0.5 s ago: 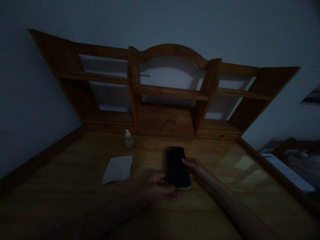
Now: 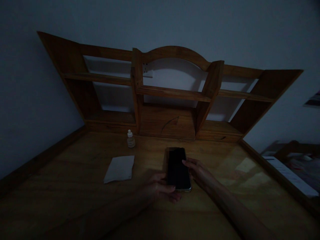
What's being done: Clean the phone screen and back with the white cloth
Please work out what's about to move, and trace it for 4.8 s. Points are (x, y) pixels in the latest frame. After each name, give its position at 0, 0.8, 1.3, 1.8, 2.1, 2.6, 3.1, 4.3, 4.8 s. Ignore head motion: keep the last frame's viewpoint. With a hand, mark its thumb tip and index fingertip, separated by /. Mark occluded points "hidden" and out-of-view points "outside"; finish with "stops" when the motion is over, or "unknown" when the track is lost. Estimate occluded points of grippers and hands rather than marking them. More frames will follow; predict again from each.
black smartphone: (178, 169) (178, 172) (173, 166) (173, 167) (173, 167) (172, 173) (173, 173) (175, 171) (177, 173)
left hand: (178, 188)/(178, 182) (178, 187)/(181, 183) (173, 178)/(176, 174) (174, 178)/(176, 175) (170, 169)/(178, 179) (161, 159)/(168, 164) (164, 163)/(168, 167) (165, 168)/(167, 160) (166, 170)/(169, 162)
right hand: (183, 161)/(180, 164) (181, 164)/(178, 165) (180, 169)/(175, 165) (180, 169)/(175, 166) (180, 171)/(175, 165) (178, 181)/(175, 169) (179, 169)/(180, 175) (184, 171)/(181, 173) unknown

